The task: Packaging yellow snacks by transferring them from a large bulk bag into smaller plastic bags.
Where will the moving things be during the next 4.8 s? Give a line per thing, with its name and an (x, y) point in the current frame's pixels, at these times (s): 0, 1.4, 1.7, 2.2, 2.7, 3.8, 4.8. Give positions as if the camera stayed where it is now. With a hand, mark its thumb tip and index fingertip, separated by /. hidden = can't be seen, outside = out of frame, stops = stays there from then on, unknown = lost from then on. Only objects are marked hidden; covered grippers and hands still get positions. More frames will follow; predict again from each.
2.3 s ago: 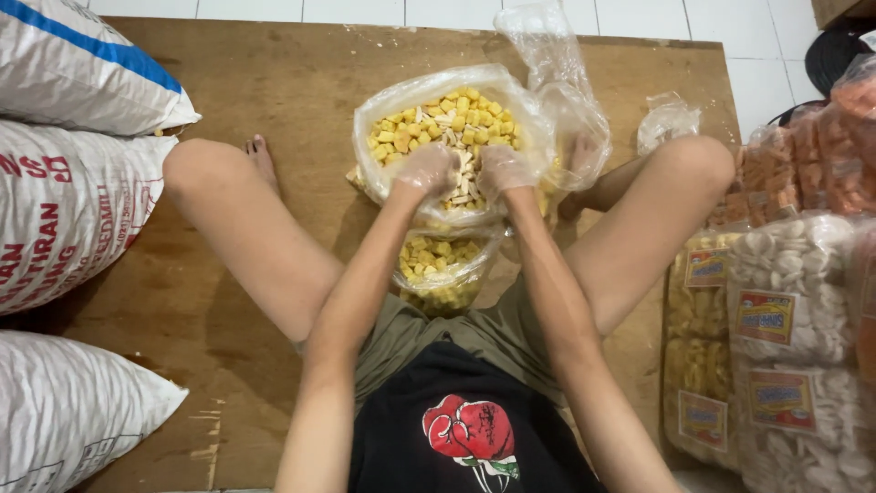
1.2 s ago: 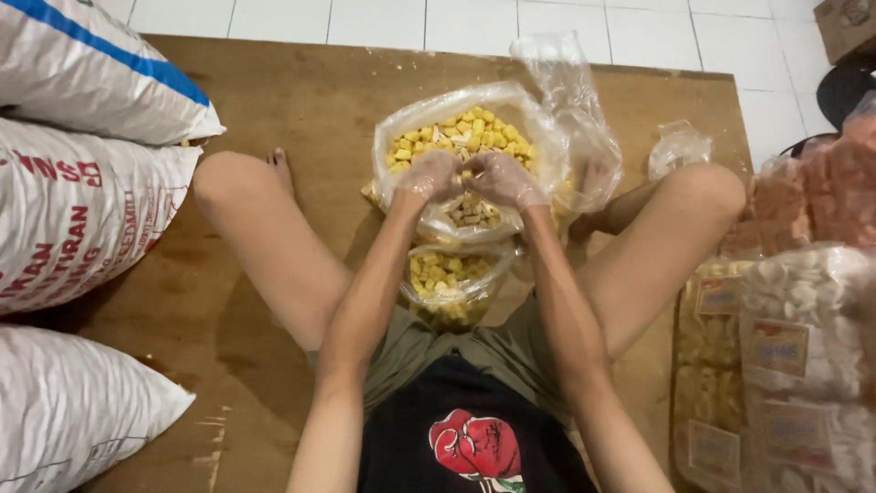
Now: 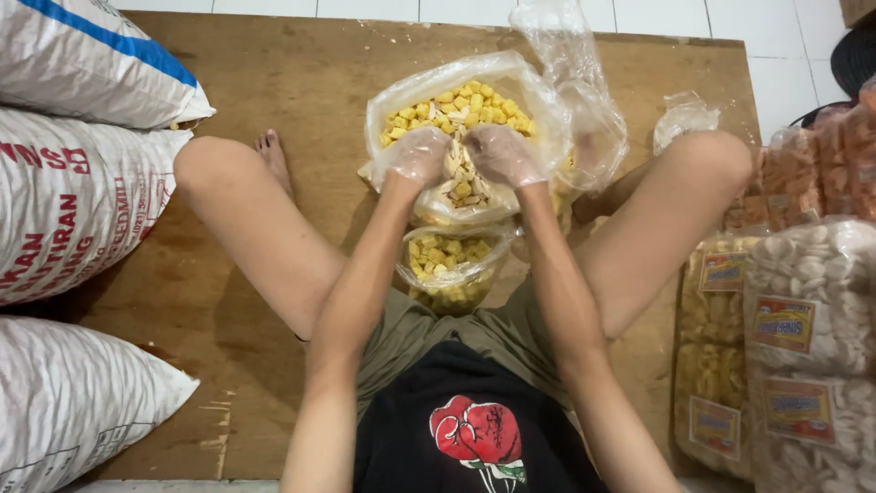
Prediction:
handful of yellow snacks: (460, 148) (452, 145) (453, 129) (467, 193) (465, 153) (462, 153) (470, 156)
left hand: (442, 178)/(447, 161) (456, 164)/(455, 145) (457, 140)/(461, 120) (460, 196)/(466, 187) (461, 156)/(448, 149) (433, 147)/(433, 137) (454, 165)/(429, 171)
right hand: (464, 157)/(462, 157) (445, 160)/(444, 146) (446, 152)/(449, 136) (464, 225)/(468, 215) (461, 153)/(467, 140) (483, 161)/(491, 152) (486, 158)/(484, 147)

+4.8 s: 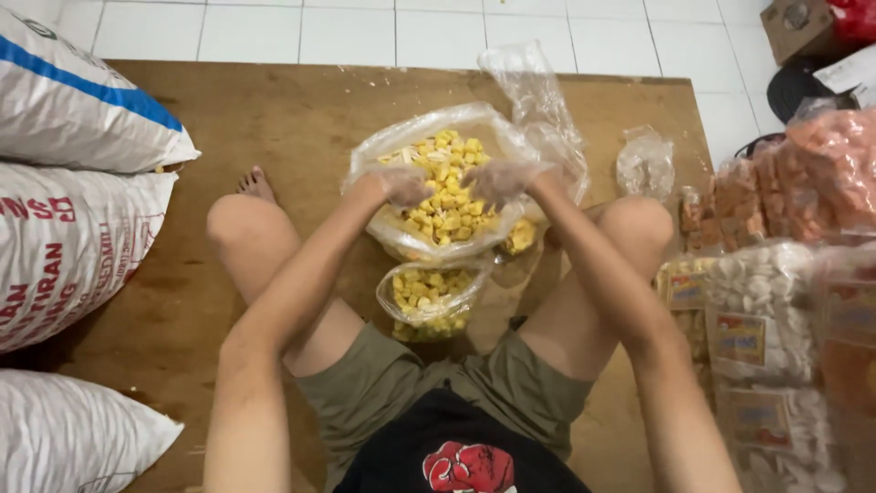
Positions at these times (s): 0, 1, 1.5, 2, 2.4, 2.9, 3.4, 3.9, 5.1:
handful of yellow snacks: (449, 189) (452, 201) (445, 207) (449, 210) (438, 208) (433, 208) (438, 182) (437, 211) (445, 212)
left hand: (434, 197)/(411, 203) (443, 220)/(432, 208) (440, 223)/(431, 227) (433, 233)/(428, 227) (428, 205)/(425, 204) (423, 195)/(419, 204) (446, 201)/(437, 197) (441, 230)/(433, 232) (438, 232)/(430, 224)
right hand: (464, 190)/(462, 180) (477, 203)/(462, 193) (452, 235)/(451, 229) (467, 230)/(466, 217) (444, 226)/(445, 219) (429, 223)/(442, 218) (426, 200)/(433, 185) (442, 237)/(439, 222) (452, 229)/(460, 226)

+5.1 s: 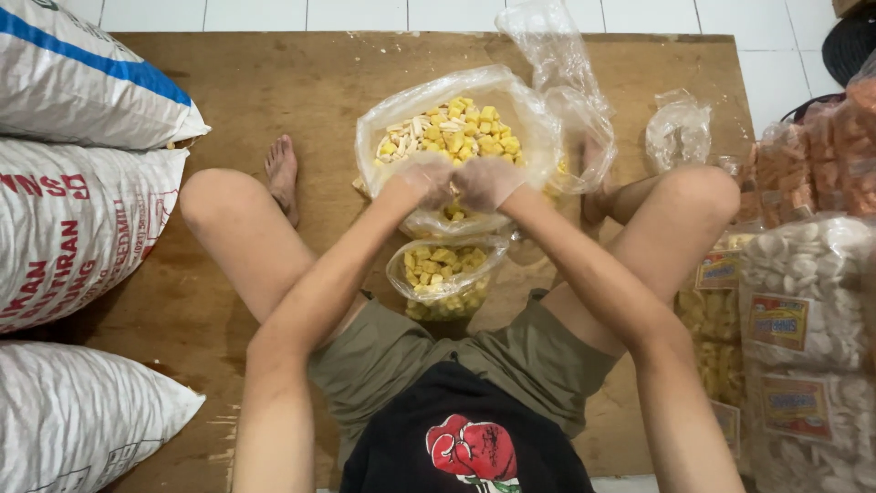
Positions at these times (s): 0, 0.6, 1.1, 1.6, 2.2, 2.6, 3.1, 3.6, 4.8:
handful of yellow snacks: (456, 182) (456, 164) (452, 193) (450, 221) (452, 205) (461, 170) (456, 166) (455, 167) (460, 178)
left hand: (448, 203)/(441, 195) (449, 178)/(443, 175) (443, 200)/(445, 197) (441, 234)/(437, 236) (441, 210)/(429, 217) (456, 165)/(452, 168) (456, 164)/(450, 167) (452, 181)/(449, 174) (434, 212)/(442, 190)
right hand: (463, 200)/(472, 197) (461, 190)/(466, 184) (469, 207)/(466, 197) (462, 247)/(467, 240) (456, 223)/(471, 223) (472, 179)/(472, 177) (461, 180)/(461, 170) (453, 186)/(461, 178) (485, 195)/(481, 186)

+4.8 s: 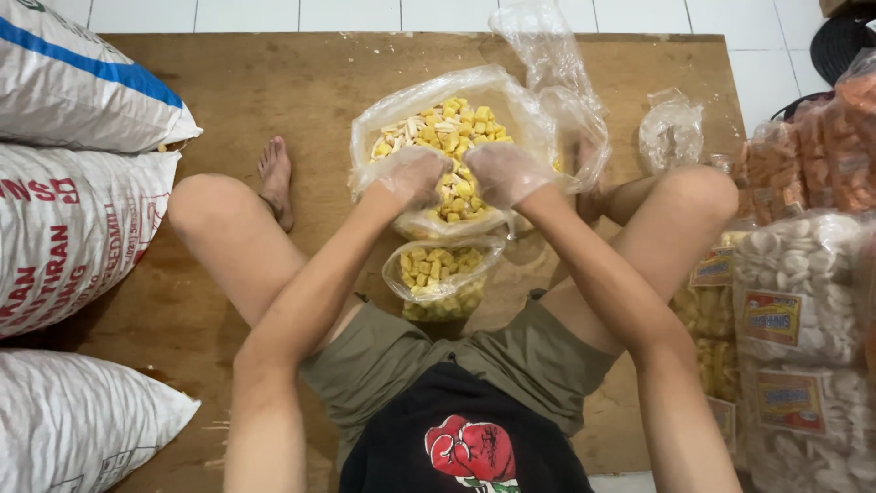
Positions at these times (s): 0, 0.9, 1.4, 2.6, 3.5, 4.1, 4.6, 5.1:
handful of yellow snacks: (458, 175) (458, 164) (453, 176) (451, 195) (455, 164) (456, 160) (453, 159) (444, 200)
left hand: (433, 209)/(441, 187) (453, 180)/(444, 176) (450, 191)/(440, 190) (456, 214)/(451, 196) (460, 183)/(451, 178) (453, 184)/(453, 160) (451, 181)/(445, 169) (453, 243)/(442, 231)
right hand: (484, 192)/(480, 183) (463, 181)/(468, 176) (459, 194)/(458, 184) (448, 201)/(456, 190) (453, 192)/(458, 170) (451, 187)/(460, 167) (440, 183)/(439, 156) (440, 220)/(441, 217)

